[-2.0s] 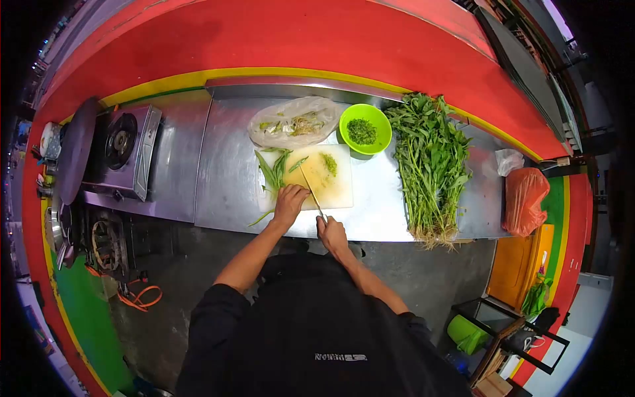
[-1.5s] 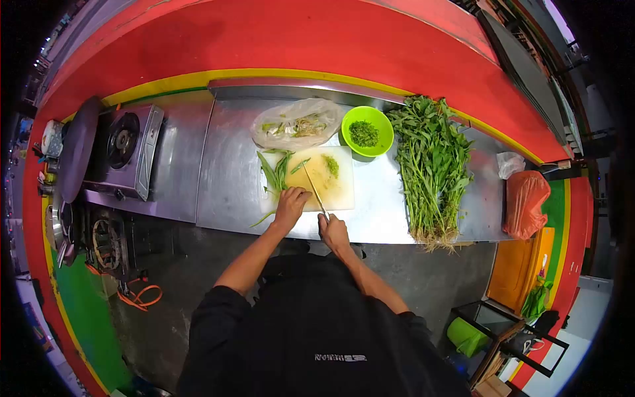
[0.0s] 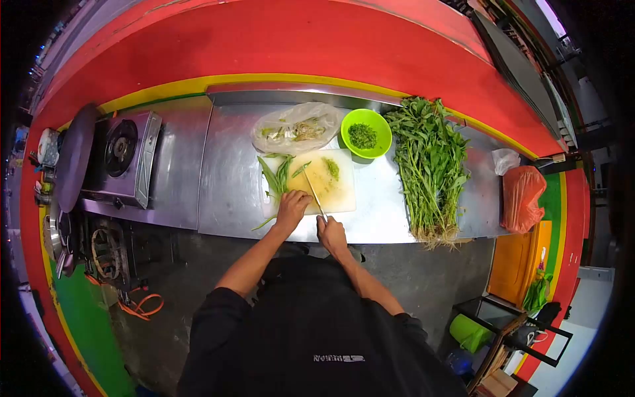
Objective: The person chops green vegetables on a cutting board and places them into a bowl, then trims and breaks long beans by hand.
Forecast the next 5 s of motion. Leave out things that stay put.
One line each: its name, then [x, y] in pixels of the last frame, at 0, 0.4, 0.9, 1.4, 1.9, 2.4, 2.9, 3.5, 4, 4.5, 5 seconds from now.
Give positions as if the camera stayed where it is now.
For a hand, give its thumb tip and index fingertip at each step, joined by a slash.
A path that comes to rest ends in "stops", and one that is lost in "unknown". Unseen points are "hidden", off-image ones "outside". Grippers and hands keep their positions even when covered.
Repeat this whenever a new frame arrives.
kitchen knife: [316, 198] [317, 203] [316, 201] [318, 200] [322, 202] [327, 200] [336, 195] [331, 214] [327, 213] [326, 211] [324, 208]
right hand: [318, 215]/[326, 223] [321, 222]/[329, 229] [320, 221]/[328, 228] [323, 219]/[332, 226] [329, 220]/[336, 229] [336, 218]/[341, 224] [348, 213]/[351, 222] [342, 238]/[342, 222] [337, 237]/[338, 221] [336, 234]/[335, 218] [332, 231]/[333, 215]

